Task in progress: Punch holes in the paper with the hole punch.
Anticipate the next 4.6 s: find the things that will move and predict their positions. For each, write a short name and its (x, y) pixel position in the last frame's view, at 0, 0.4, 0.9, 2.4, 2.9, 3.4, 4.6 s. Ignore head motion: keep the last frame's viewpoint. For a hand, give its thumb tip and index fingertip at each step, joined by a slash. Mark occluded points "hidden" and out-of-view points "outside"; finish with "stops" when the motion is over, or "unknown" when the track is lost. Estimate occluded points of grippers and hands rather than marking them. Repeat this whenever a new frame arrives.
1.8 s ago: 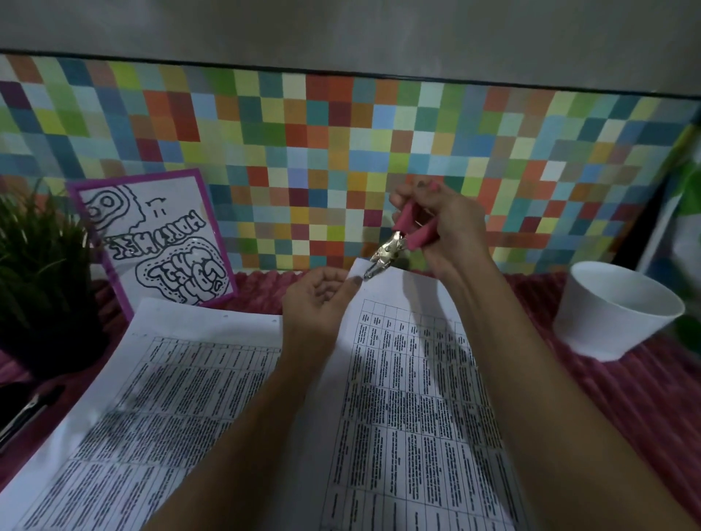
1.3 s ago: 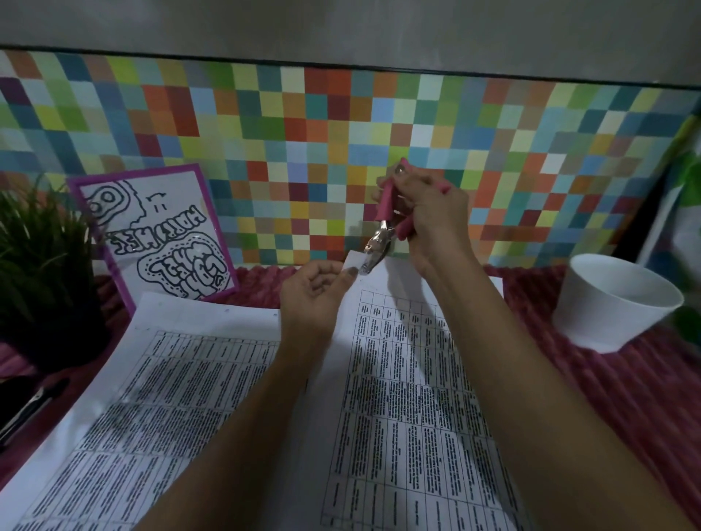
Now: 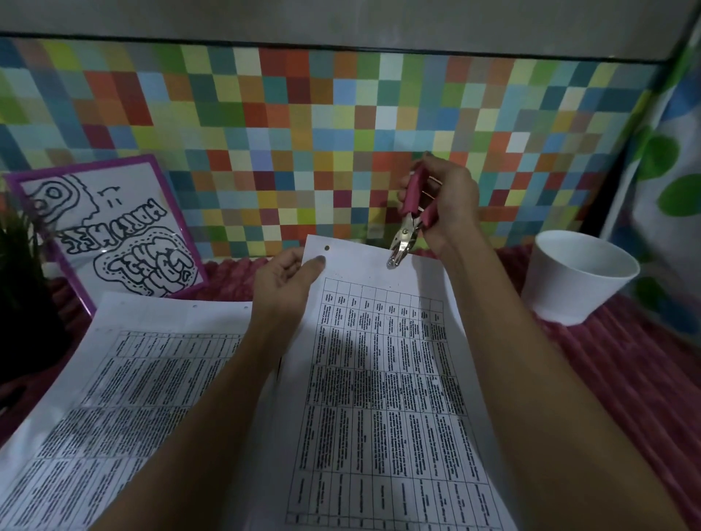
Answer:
pink-handled hole punch: (411, 219) (408, 219) (413, 215) (455, 227) (468, 227) (459, 227) outside
printed paper sheet: (383, 389) (381, 385) (382, 385) (379, 391) (377, 390) (374, 388) (398, 195)
left hand: (318, 262)/(326, 254) (316, 261)/(324, 255) (316, 259)/(322, 252) (329, 266)/(335, 257) (326, 264)/(330, 254) (326, 264)/(329, 256) (316, 318)/(319, 290)
right hand: (419, 165)/(411, 172) (425, 156)/(412, 171) (430, 159)/(424, 170) (466, 174)/(462, 177) (487, 179)/(481, 181) (467, 181)/(462, 175) outside

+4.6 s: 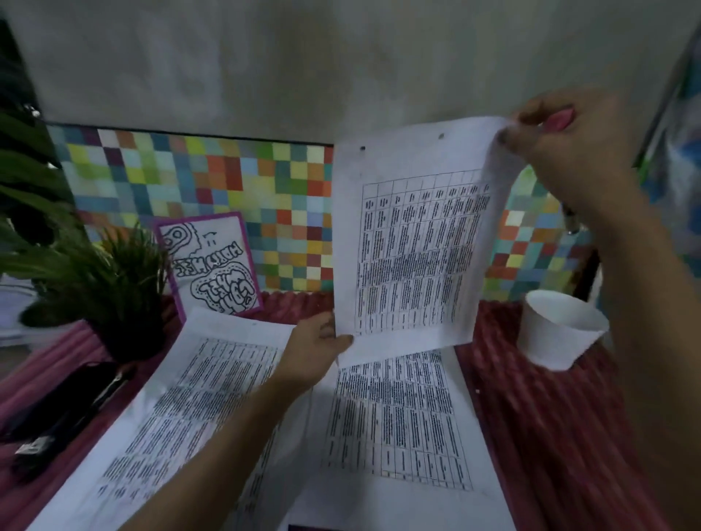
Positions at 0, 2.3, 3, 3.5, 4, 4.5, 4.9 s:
pink-handled hole punch: (563, 153) hidden (395, 306) (397, 304) (384, 271) (390, 264) (388, 254)
printed paper sheet: (414, 257) (224, 396) stops
printed paper sheet: (394, 422) (394, 422) (394, 422) (391, 396) (392, 386) (387, 387) (384, 384)

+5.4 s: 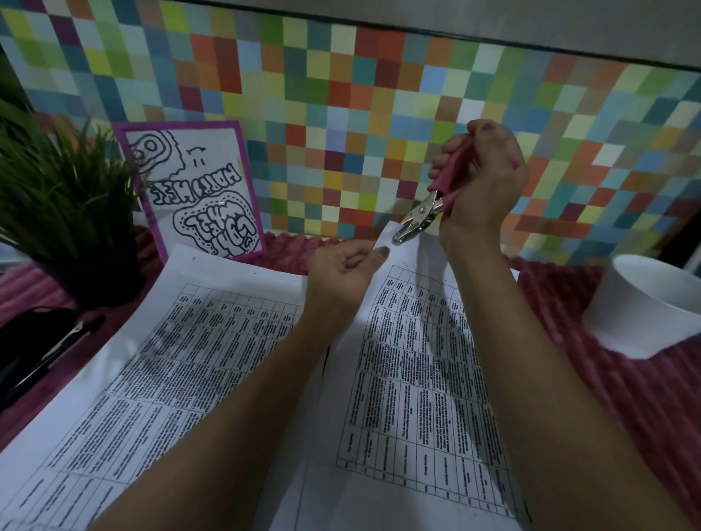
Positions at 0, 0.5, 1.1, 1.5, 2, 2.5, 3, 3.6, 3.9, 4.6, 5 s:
pink-handled hole punch: (437, 197) (444, 203) (445, 211) (478, 219) (499, 221) (502, 221) (494, 227) (492, 226) (487, 222) stops
printed paper sheet: (416, 363) (417, 366) (428, 384) (430, 385) (432, 387) (432, 387) (430, 399) (431, 395) (434, 398) (442, 396) (443, 387)
left hand: (383, 250)/(391, 248) (386, 250)/(391, 260) (390, 251)/(396, 258) (377, 246)/(385, 256) (374, 244)/(375, 256) (388, 251)/(384, 249) (399, 259)/(384, 285) (393, 254)/(370, 280) (403, 261)/(382, 290) (462, 251)/(460, 246) (465, 243)/(459, 248)
right hand: (475, 130)/(465, 132) (494, 125)/(479, 150) (464, 164)/(466, 138) (501, 172)/(499, 154) (538, 160)/(529, 166) (546, 161)/(540, 171) (512, 190)/(510, 156) (510, 194)/(510, 163) (497, 185)/(494, 146) (504, 176)/(506, 140) (508, 180)/(508, 145)

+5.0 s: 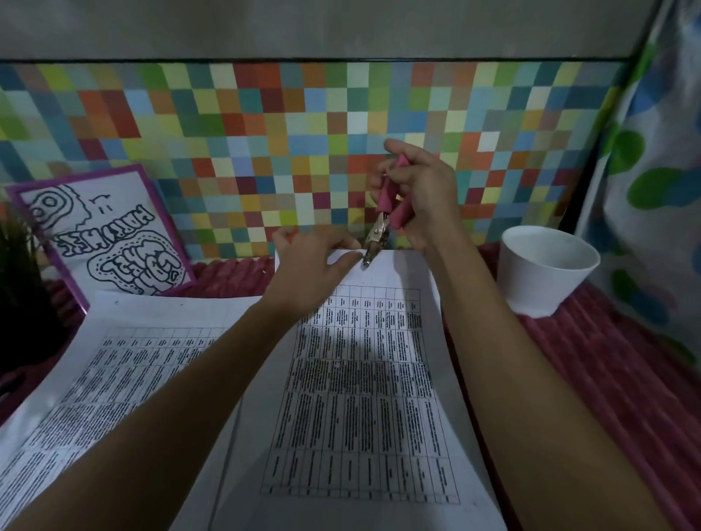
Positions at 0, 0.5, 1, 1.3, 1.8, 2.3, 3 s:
pink-handled hole punch: (384, 217) (392, 223) (422, 215) (423, 214) (428, 215) (423, 214) (477, 241)
printed paper sheet: (356, 378) (358, 373) (353, 377) (353, 379) (353, 378) (354, 381) (359, 363)
left hand: (361, 243)/(359, 248) (353, 239)/(353, 244) (343, 245)/(349, 243) (338, 246)/(344, 245) (380, 234)/(386, 236) (386, 236)/(387, 245) (389, 217)/(387, 221)
right hand: (389, 180)/(383, 150) (399, 182)/(395, 153) (437, 160)/(431, 154) (444, 157)/(438, 158) (451, 160)/(444, 160) (431, 173)/(428, 153) (401, 235)/(398, 229)

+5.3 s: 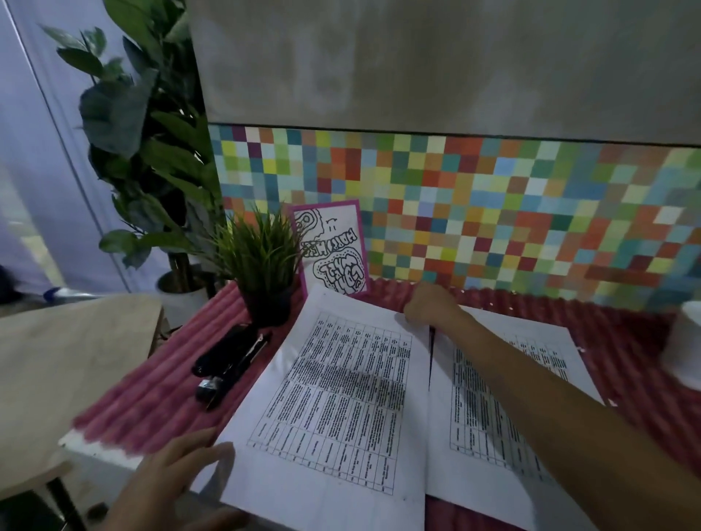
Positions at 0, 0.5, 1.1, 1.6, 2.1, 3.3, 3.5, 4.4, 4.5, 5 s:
pink-handled hole punch: hidden hidden hidden hidden hidden (501, 289) (503, 289) (545, 254) (535, 243) (513, 250)
printed paper sheet: (340, 389) (340, 380) (341, 373) stops
printed paper sheet: (493, 411) (493, 411) (493, 411) (493, 411) (501, 401) (498, 396) (498, 396) (514, 391) (514, 392) (502, 393)
right hand: (412, 311)/(419, 317) (409, 309)/(414, 297) (491, 321)/(506, 316) (503, 308)/(495, 310) (501, 310)/(499, 311) (477, 290)/(485, 299) (476, 294)/(499, 301) (551, 209)/(557, 201) (551, 193)/(553, 195) (537, 206)/(535, 207)

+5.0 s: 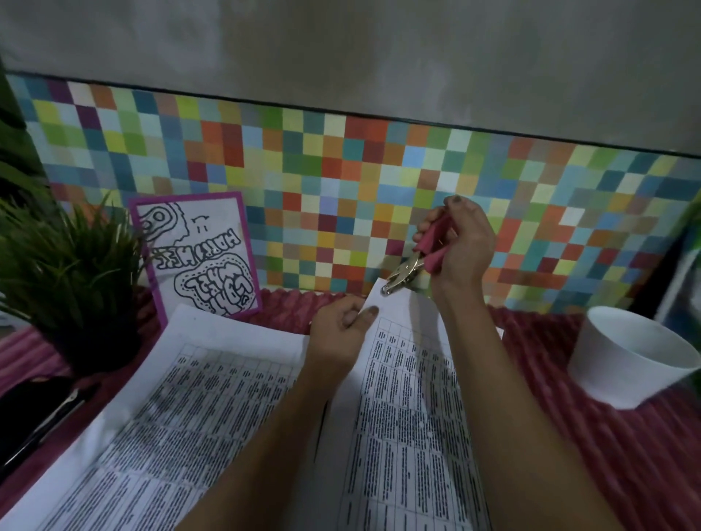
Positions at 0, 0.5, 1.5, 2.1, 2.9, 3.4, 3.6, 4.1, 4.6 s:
pink-handled hole punch: (421, 256) (423, 266) (466, 276) (464, 281) (473, 295) (511, 292) (512, 294) (510, 291) (512, 283)
printed paper sheet: (414, 425) (412, 430) (428, 442) (429, 447) (435, 456) (421, 447) (422, 448) (427, 453) (443, 457)
left hand: (375, 307)/(370, 321) (374, 304)/(378, 315) (362, 302)/(364, 321) (368, 304)/(374, 299) (384, 313)/(384, 308) (373, 312)/(375, 302) (375, 312)/(378, 304) (415, 293)/(401, 254) (477, 314)/(483, 320)
right hand: (446, 204)/(443, 205) (456, 206)/(444, 221) (488, 232)/(484, 228) (490, 233)/(485, 234) (488, 262)/(491, 239) (537, 251)/(532, 238) (540, 249)/(534, 243) (536, 245)/(535, 242) (534, 249)/(534, 230)

